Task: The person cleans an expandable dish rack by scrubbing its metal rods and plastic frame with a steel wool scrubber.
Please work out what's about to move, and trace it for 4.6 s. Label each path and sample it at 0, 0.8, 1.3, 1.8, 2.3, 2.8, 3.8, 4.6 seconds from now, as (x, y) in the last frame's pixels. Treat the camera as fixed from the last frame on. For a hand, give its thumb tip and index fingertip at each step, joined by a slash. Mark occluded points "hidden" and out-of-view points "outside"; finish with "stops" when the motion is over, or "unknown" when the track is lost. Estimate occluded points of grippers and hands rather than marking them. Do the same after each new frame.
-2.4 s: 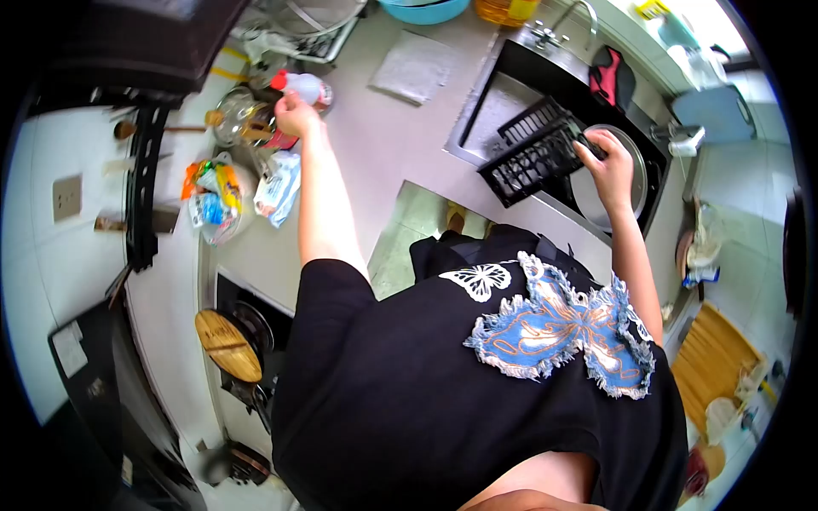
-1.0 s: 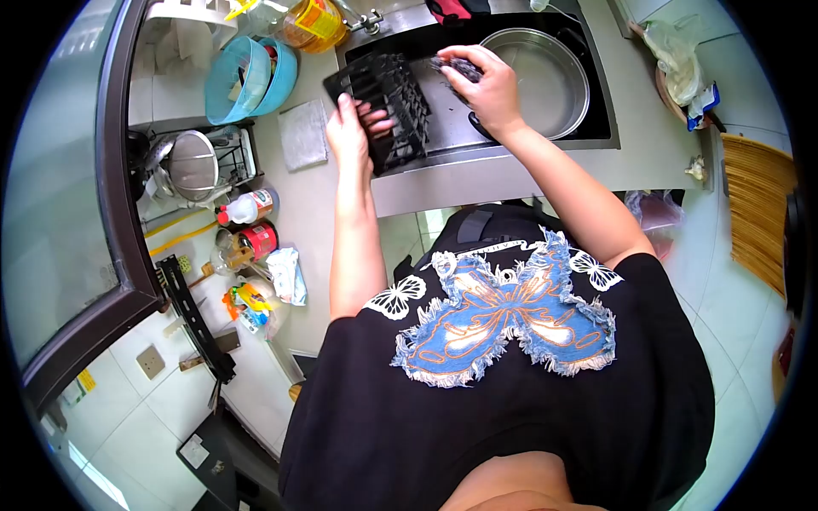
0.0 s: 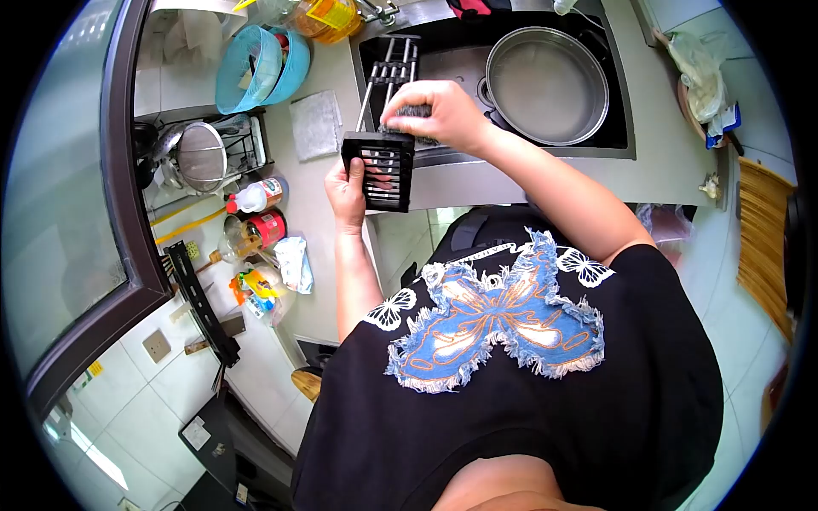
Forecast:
black dish rack with metal rods: (386, 121) (406, 128) (409, 126) (415, 134) (417, 132) (418, 145) stops
steel wool scrubber: (412, 115) (465, 80) (451, 113) (447, 126) (445, 96) (432, 123) (469, 82) (464, 68)
left hand: (355, 161)/(367, 166) (374, 172)/(373, 173) (389, 165)/(380, 165) (390, 165)/(381, 163) (392, 166)/(377, 160) (393, 164)/(376, 160) (370, 172)/(359, 167) (373, 176)/(361, 171)
right hand: (394, 125)/(391, 116) (450, 57)/(447, 49) (433, 117)/(426, 105) (428, 133)/(422, 124) (425, 94)/(422, 88) (412, 125)/(408, 119) (451, 85)/(447, 78) (448, 74)/(445, 66)

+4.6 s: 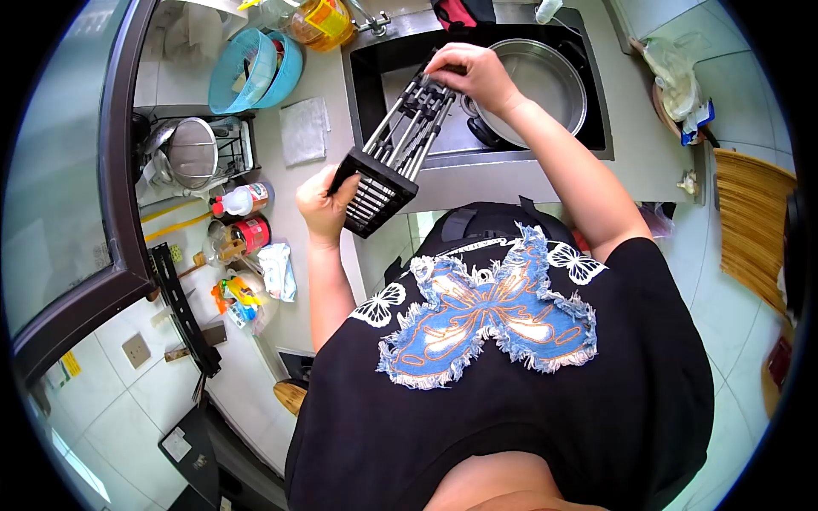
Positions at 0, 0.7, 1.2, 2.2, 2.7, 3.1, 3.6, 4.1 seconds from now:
black dish rack with metal rods: (400, 143) (395, 147) (395, 151) (389, 143) (406, 127) (412, 110) (405, 123) (406, 132)
steel wool scrubber: (450, 72) (430, 95) (430, 103) (441, 97) (457, 120) (449, 115) (439, 72) (470, 65)
left hand: (360, 175)/(347, 170) (360, 171)/(349, 169) (369, 166)/(355, 166) (360, 169)/(350, 171) (388, 196)/(375, 185) (392, 159)/(400, 174) (366, 156)/(369, 184) (375, 172)/(361, 195)
right hand: (434, 78)/(431, 70) (414, 105)/(409, 98) (416, 108)/(414, 106) (428, 103)/(421, 99) (433, 98)/(431, 101) (428, 102)/(428, 97) (423, 76)/(421, 67) (458, 62)/(456, 55)

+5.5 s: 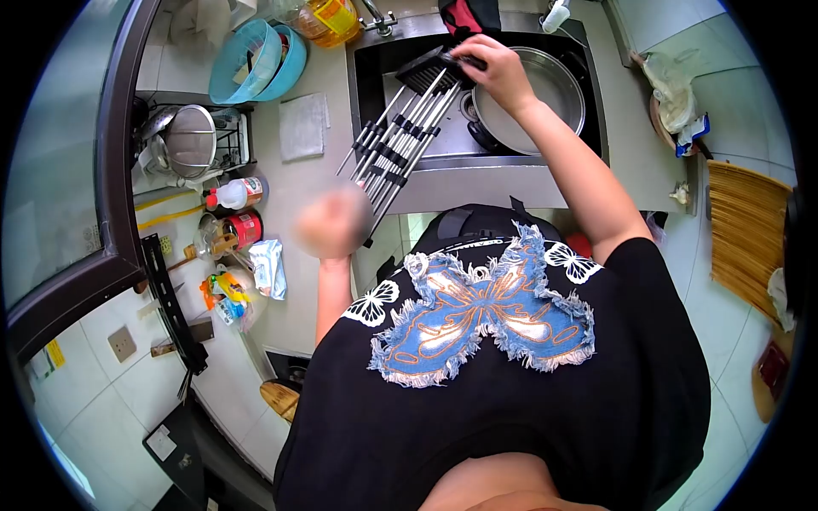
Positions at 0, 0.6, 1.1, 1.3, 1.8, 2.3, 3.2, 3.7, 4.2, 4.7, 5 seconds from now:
black dish rack with metal rods: (403, 141) (391, 141) (390, 137) (390, 132) (390, 133) (395, 122) (402, 125) (405, 125) (398, 127) stops
steel wool scrubber: (470, 64) (437, 91) (436, 94) (436, 92) (436, 87) (437, 80) (444, 95) (452, 93) (441, 101) stops
left hand: (351, 196)/(347, 195) (342, 183)/(341, 199) (347, 175)/(347, 201) (346, 170)/(346, 195) (347, 171)/(347, 196) (359, 156)/(359, 181) (367, 160)/(362, 182) (369, 159)/(363, 180) (368, 158)/(362, 180) (369, 160)/(362, 182) (362, 156)/(356, 178)
right hand: (462, 65)/(457, 55) (427, 94)/(420, 85) (428, 92)/(420, 83) (434, 86)/(424, 77) (434, 84)/(425, 75) (420, 84)/(413, 78) (427, 99)/(425, 94) (438, 95)/(437, 84) (429, 103)/(428, 98) (431, 102)/(431, 96) (430, 100)/(428, 89)

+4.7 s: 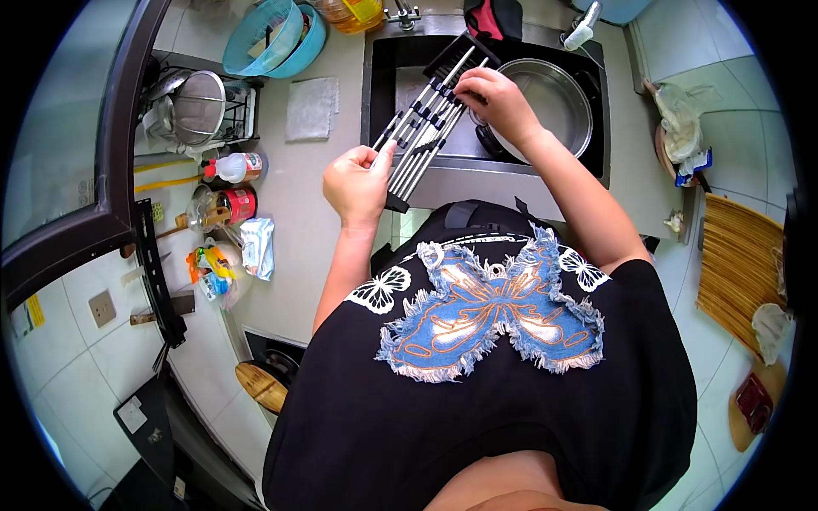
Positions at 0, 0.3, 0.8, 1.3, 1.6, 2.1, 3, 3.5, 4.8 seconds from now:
black dish rack with metal rods: (427, 118) (423, 114) (415, 119) (411, 123) (410, 126) (407, 133) (407, 135) (407, 135) hidden
steel wool scrubber: (473, 98) (473, 93) (448, 116) (458, 99) (459, 101) (437, 121) (455, 110) (460, 102) (457, 101)
left hand: (391, 144)/(380, 166) (384, 139)/(374, 160) (395, 138)/(379, 159) (396, 145)/(378, 168) (394, 149)/(377, 170) (398, 154)/(376, 172) (389, 158)/(371, 175) (381, 158)/(366, 177) unknown
right hand: (460, 97)/(460, 91) (459, 94)/(459, 83) (433, 119)/(433, 113) (443, 104)/(441, 97) (442, 103)/(440, 97) (419, 122)/(416, 117) (438, 114)/(437, 107) (442, 106)/(442, 99) (443, 106)/(442, 101)

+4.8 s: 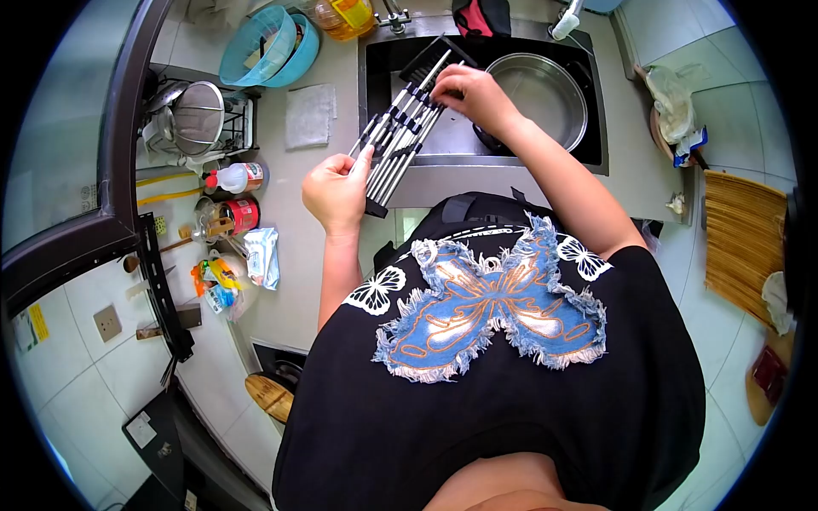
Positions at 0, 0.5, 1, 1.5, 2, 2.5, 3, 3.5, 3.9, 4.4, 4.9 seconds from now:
black dish rack with metal rods: hidden (405, 123) (401, 124) (403, 123) (392, 108) (411, 106) (407, 108) (407, 109) (406, 105) (404, 102) (401, 109)
steel wool scrubber: (452, 95) (452, 103) (446, 106) (439, 108) (451, 79) (421, 61) (417, 89) (415, 94) (414, 98) (424, 70) (416, 68)
right hand: (439, 101)/(438, 97) (435, 111)/(435, 106) (431, 113)/(431, 108) (425, 116)/(424, 110) (429, 77)/(430, 70) (400, 65)/(404, 55) (398, 91)/(398, 86) (401, 98)/(401, 95) (395, 101)/(395, 94) (403, 67)/(403, 58) (396, 67)/(396, 60)

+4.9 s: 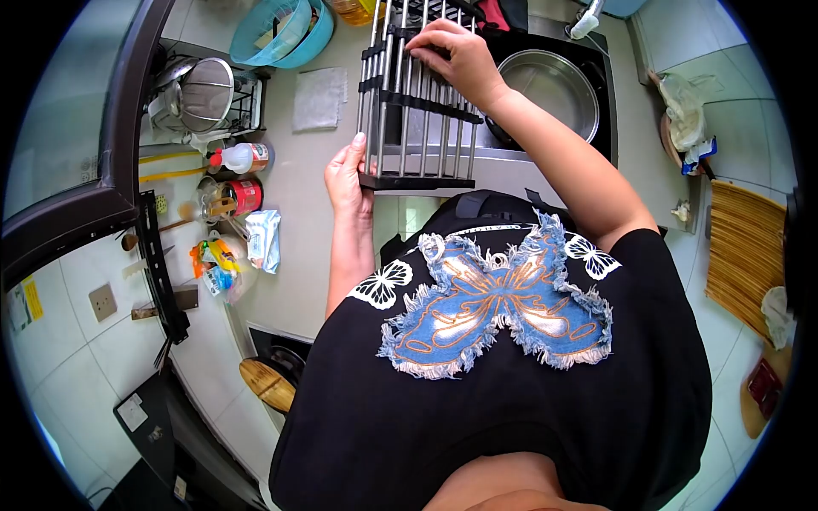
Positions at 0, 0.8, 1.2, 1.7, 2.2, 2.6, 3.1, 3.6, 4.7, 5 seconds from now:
steel wool scrubber: (435, 55) (423, 100) (425, 101) (433, 99) (426, 104) (423, 110) (416, 116) hidden (426, 95) (416, 111)
right hand: (415, 53)/(415, 45) (408, 100)/(408, 92) (409, 94)/(407, 87) (414, 97)/(412, 89) (408, 103)/(408, 96) (405, 108)/(403, 101) (397, 117)/(397, 108) (394, 130)/(393, 124) (404, 95)/(402, 83) (404, 112)/(395, 97)

